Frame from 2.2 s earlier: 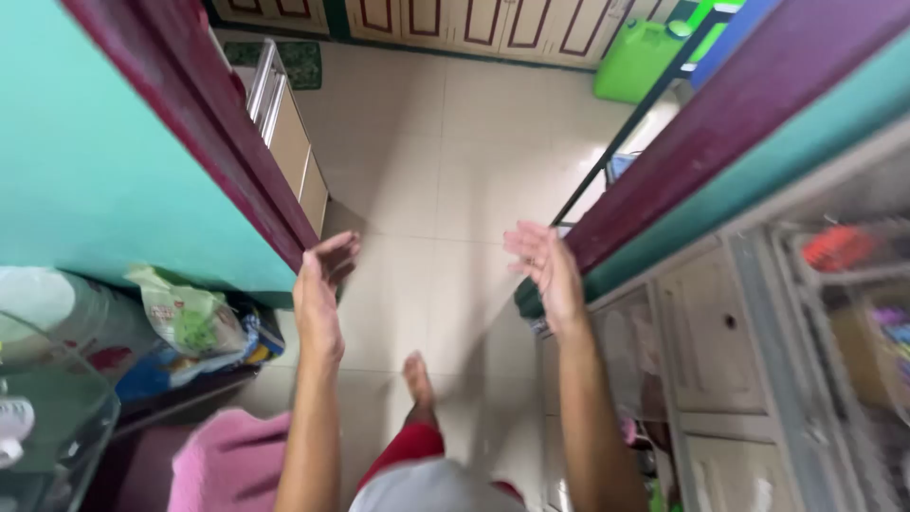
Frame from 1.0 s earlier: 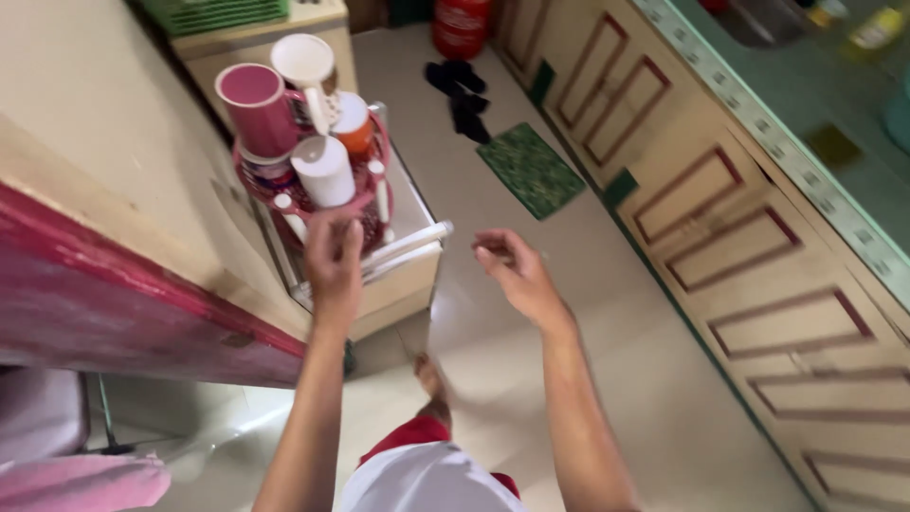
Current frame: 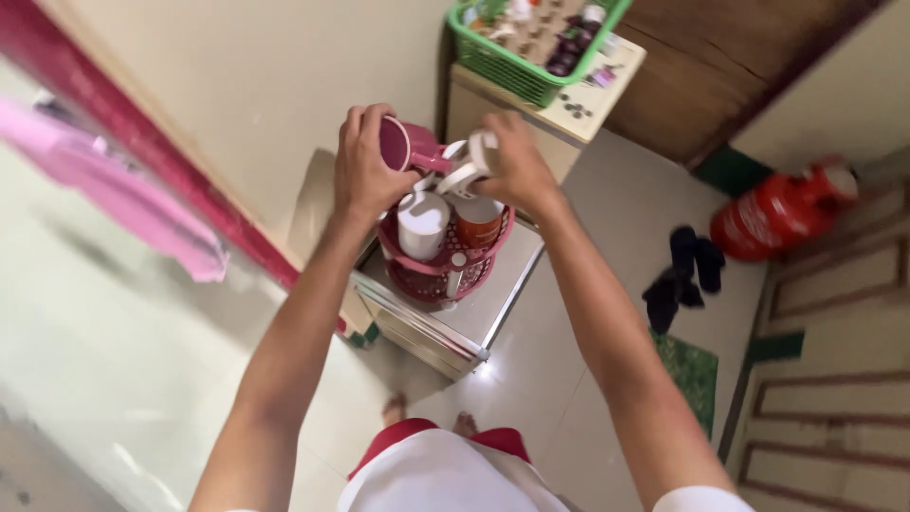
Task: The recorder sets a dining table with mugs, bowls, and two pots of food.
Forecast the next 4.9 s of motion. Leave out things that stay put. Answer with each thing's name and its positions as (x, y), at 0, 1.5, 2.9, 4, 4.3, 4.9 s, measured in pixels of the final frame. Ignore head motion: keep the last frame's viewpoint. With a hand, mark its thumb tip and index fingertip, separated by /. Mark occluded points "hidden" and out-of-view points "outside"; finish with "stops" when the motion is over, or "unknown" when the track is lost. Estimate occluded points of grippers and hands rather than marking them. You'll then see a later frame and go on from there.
maroon mug: (402, 146) outside outside outside stops
cream coffee-bean print mug: (471, 159) (0, 258) outside (159, 7) stops
left hand: (417, 170)/(390, 113) outside outside outside outside outside
right hand: (477, 196)/(471, 138) (8, 261)/(11, 242) outside (138, 8)/(148, 14) (140, 10)/(143, 17) outside

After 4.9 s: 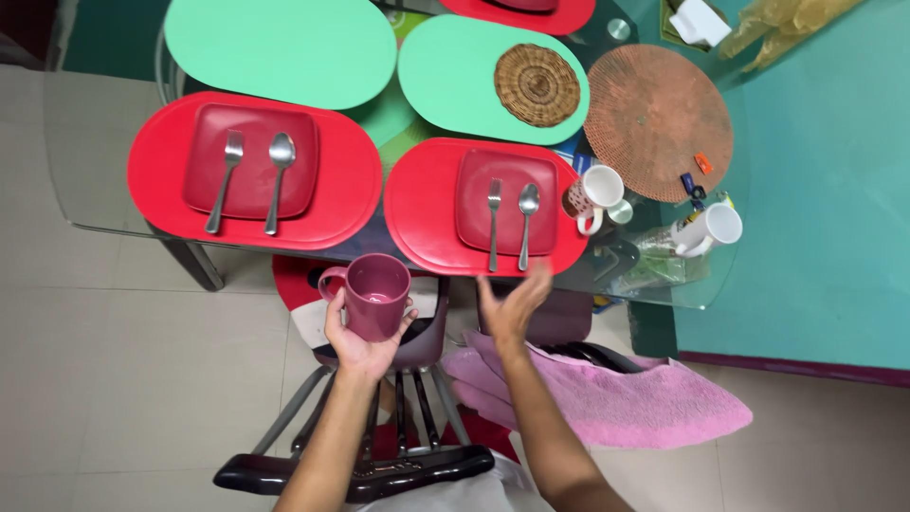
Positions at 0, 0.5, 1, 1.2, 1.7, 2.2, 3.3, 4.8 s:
maroon mug: (375, 296) (350, 303) (339, 303) (320, 280) (301, 185) (317, 136) (471, 256) hidden
left hand: (338, 291)/(377, 274) (323, 296)/(358, 275) (325, 292)/(360, 270) (319, 276)/(347, 249) (350, 221)/(296, 199) (339, 296)/(327, 280) (681, 395)/(689, 380) outside
right hand: (482, 275)/(541, 259) (430, 263)/(434, 244) (424, 249)/(406, 246) (400, 277)/(395, 247) (335, 194)/(363, 150) (339, 167)/(343, 113) (768, 452)/(781, 427) outside

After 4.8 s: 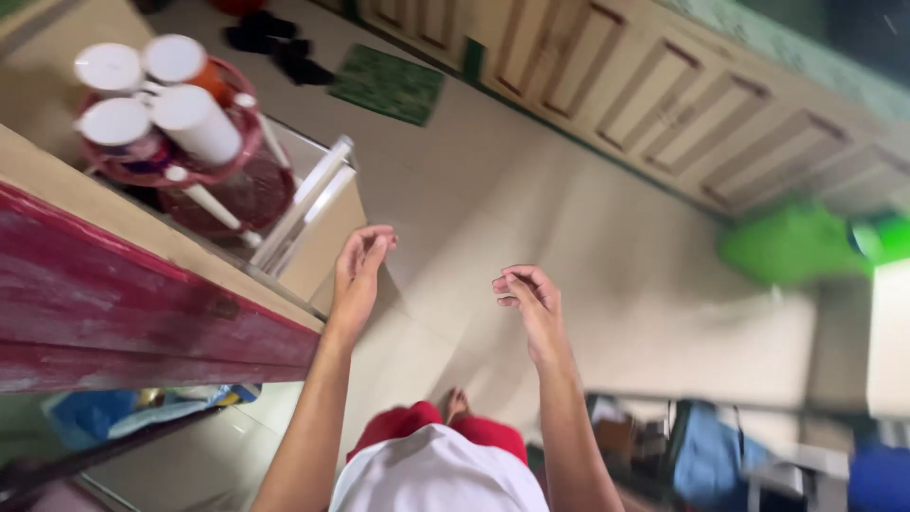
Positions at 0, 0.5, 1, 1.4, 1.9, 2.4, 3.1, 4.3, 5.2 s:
white mug with small colorful logo: (196, 125) (196, 125) (203, 121) (201, 100) (284, 137) (456, 208) (510, 364) outside outside
orange mug with white interior: (186, 68) (186, 68) (185, 65) (177, 52) (239, 33) (423, 123) (454, 295) outside hidden
left hand: (382, 240)/(390, 233) (236, 101)/(169, 75) (233, 128)/(161, 76) (233, 99)/(166, 54) (322, 109)/(250, 130) (486, 195)/(431, 218) (501, 394)/(495, 390) outside outside
right hand: (513, 277)/(506, 273) (361, 103)/(359, 100) (216, 80)/(143, 24) (207, 62)/(127, 16) outside/(220, 12) (396, 83)/(389, 134) (423, 311)/(421, 306) outside unknown

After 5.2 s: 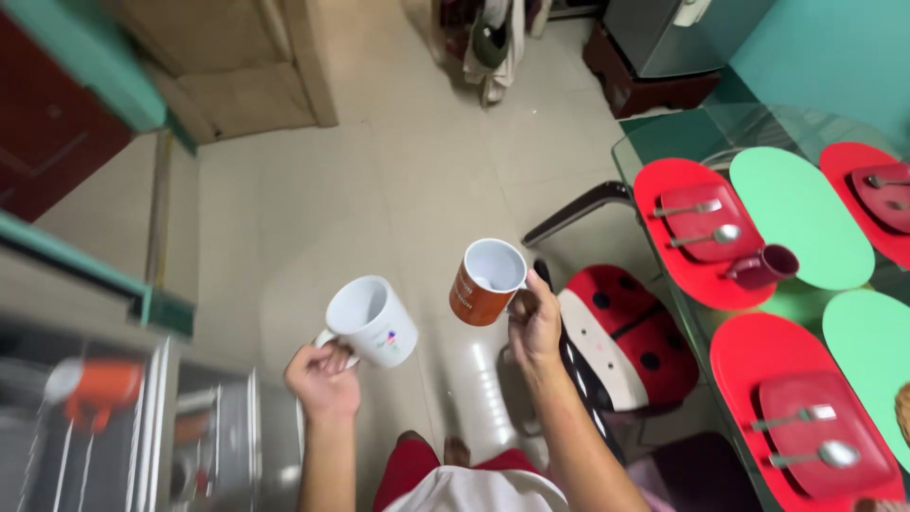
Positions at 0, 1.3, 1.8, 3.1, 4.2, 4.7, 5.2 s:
white mug with small colorful logo: (371, 321) (579, 9) outside outside outside outside outside
orange mug with white interior: (486, 282) outside outside outside outside outside outside
left hand: (320, 349)/(316, 366) outside outside outside outside outside outside
right hand: (533, 274)/(531, 295) (677, 8)/(663, 20) outside/(741, 2) outside outside outside outside

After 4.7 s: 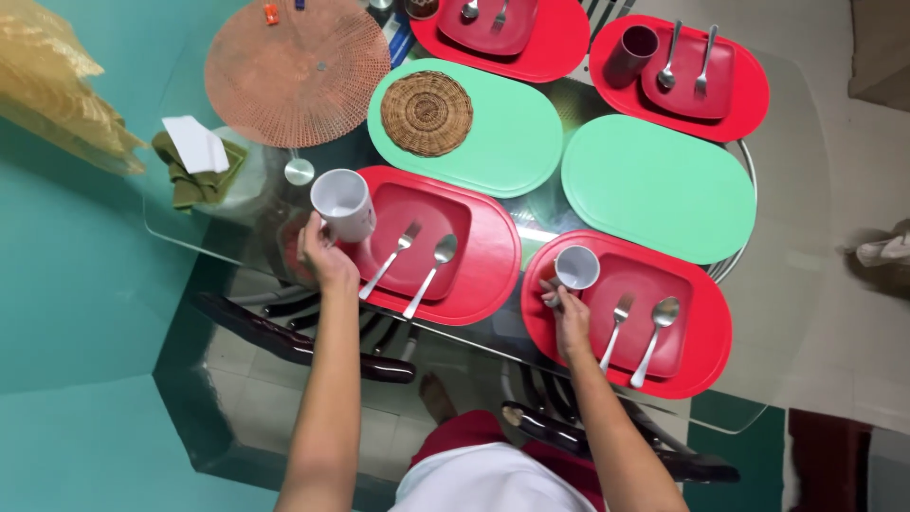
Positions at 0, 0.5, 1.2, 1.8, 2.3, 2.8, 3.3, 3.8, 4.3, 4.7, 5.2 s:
left hand: (312, 217)/(318, 223) (299, 217)/(305, 222) (335, 223)/(328, 224) (874, 368)/(877, 345) outside outside outside outside outside outside outside
right hand: (563, 286)/(548, 296) (574, 290)/(555, 300) (582, 308)/(576, 305) outside outside outside outside outside outside outside outside

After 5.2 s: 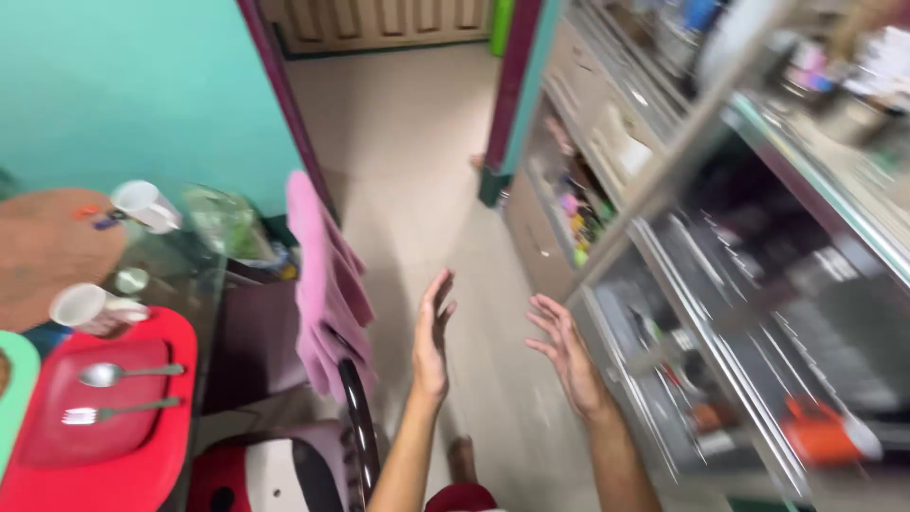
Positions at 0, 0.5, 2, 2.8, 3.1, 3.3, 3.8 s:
left hand: (424, 303)/(443, 273) (436, 125)/(444, 114) outside outside outside outside outside
right hand: (567, 314)/(539, 290) (536, 120)/(515, 120) outside outside outside outside outside

